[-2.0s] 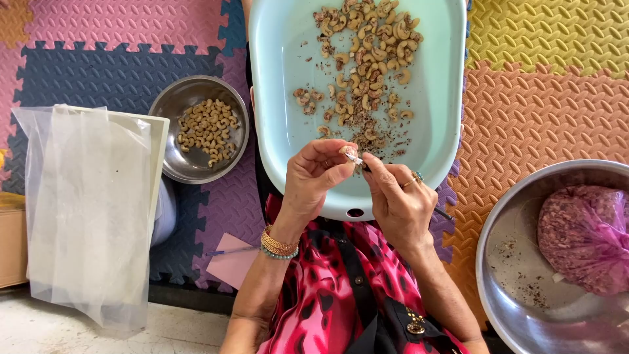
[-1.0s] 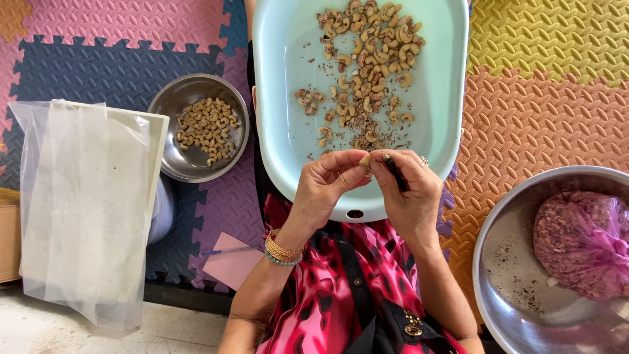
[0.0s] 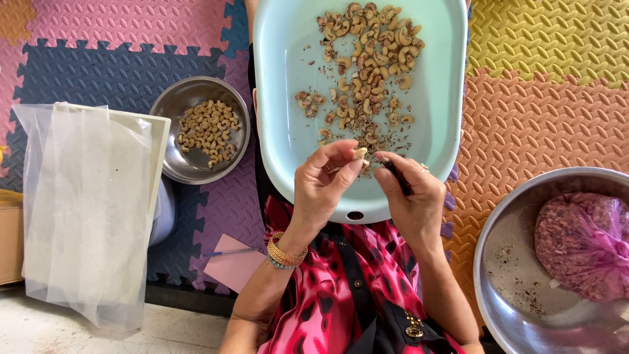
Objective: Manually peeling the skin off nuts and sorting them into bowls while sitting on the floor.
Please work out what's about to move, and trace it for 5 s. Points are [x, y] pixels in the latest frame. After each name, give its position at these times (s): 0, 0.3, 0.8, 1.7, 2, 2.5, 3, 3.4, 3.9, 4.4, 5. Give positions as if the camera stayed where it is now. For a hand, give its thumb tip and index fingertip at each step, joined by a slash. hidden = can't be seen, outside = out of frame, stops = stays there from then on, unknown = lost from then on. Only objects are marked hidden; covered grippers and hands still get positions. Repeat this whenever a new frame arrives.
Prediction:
small black-handled peeling knife: [391, 168] [389, 173] [377, 171] [372, 175] [370, 176] [366, 174] [368, 172] [385, 167] [371, 171] stops
right hand: [379, 165]/[378, 152] [371, 170]/[373, 164] [381, 171]/[371, 162] [375, 178]/[366, 170] [375, 179]/[367, 170] [372, 177]/[365, 165] [376, 173]/[371, 163] [387, 168]/[380, 155] [377, 174]/[372, 162] stops

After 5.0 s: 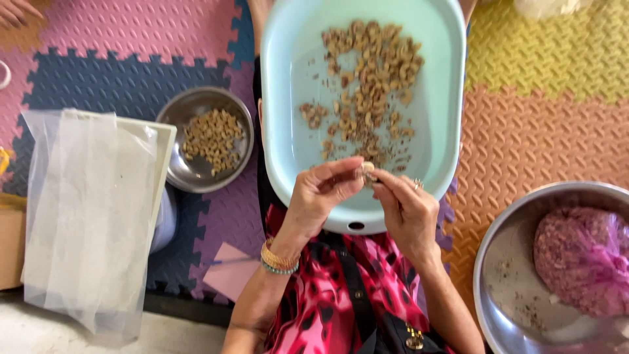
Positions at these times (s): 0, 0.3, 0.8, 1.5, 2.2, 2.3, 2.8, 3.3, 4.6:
small black-handled peeling knife: [376, 181] [374, 187] [372, 185] [370, 182] [386, 171] [387, 170] [372, 180] stops
left hand: [362, 185]/[358, 160] [362, 186]/[356, 160] [361, 187]/[355, 161] [361, 185]/[354, 162] [366, 184]/[359, 164] [360, 182]/[357, 162] [352, 169]/[357, 153] [361, 181]/[360, 152] [354, 179]/[357, 150]
right hand: [377, 183]/[370, 172] [379, 189]/[371, 178] [377, 186]/[371, 178] [375, 182]/[369, 174] [386, 172]/[380, 161] [386, 170]/[381, 160] [373, 183]/[366, 172] [377, 185]/[371, 172] [376, 183]/[365, 175]

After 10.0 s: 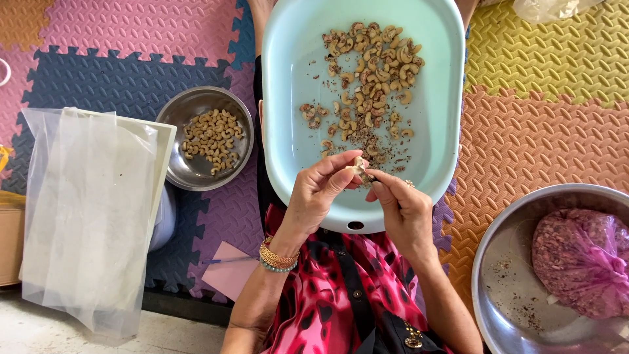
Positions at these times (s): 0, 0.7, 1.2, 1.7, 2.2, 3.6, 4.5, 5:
small black-handled peeling knife: [372, 179] [381, 174] [385, 180] [396, 173] [389, 181] [377, 174] [393, 172] [405, 169]
left hand: [351, 172]/[355, 152] [347, 171]/[352, 149] [356, 180]/[361, 159] [351, 174]/[365, 162] [358, 180]/[365, 159] [355, 170]/[359, 154] [239, 135]/[235, 135] [234, 117]/[232, 105]
right hand: [378, 183]/[366, 172] [389, 181]/[377, 169] [367, 180]/[372, 165] [383, 172]/[377, 173] [376, 178]/[376, 174] [384, 180]/[377, 164] [393, 179]/[392, 170] [405, 175]/[404, 166]

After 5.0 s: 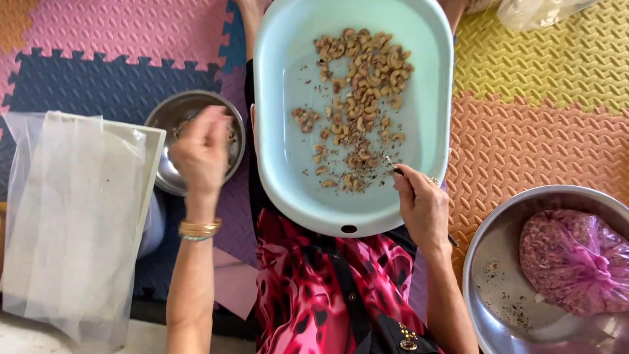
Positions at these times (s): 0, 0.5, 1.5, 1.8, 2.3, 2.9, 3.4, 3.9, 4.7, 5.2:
small black-handled peeling knife: [397, 171] [396, 168] [395, 172] [370, 189] [373, 193] [372, 200] [369, 201] [374, 200] [376, 192] [378, 192]
cashew nut: hidden hidden hidden [354, 180] [360, 183] [358, 189] [361, 192] [358, 187] [361, 176] [362, 176]
left hand: [226, 120]/[223, 108] [346, 185]/[348, 185] [331, 184]/[335, 185] [352, 187]/[357, 173] [357, 189]/[364, 174] [357, 198]/[367, 179] [361, 202]/[371, 182] [360, 199]/[363, 182] [357, 174]/[362, 162] [357, 172]/[363, 161]
right hand: [397, 177]/[395, 168] [396, 174]/[395, 165] [394, 176]/[392, 169] [372, 194]/[364, 187] [377, 197]/[368, 190] [379, 205]/[367, 198] [380, 206]/[365, 203] [384, 201]/[368, 200] [382, 197]/[373, 183] [382, 195]/[375, 181]

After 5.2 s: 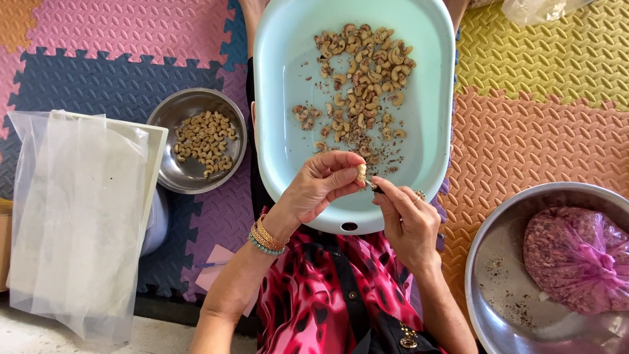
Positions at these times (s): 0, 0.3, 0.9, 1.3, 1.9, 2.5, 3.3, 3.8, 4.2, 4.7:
small black-handled peeling knife: [376, 190] [376, 190] [371, 182] [376, 181] [379, 184] [388, 186] [379, 190] stops
left hand: [356, 170]/[362, 158] [356, 171]/[362, 160] [353, 172]/[360, 162] [357, 169]/[362, 158] [362, 172]/[369, 160] [365, 180]/[374, 164] [367, 186]/[372, 165] [366, 185]/[369, 164] stops

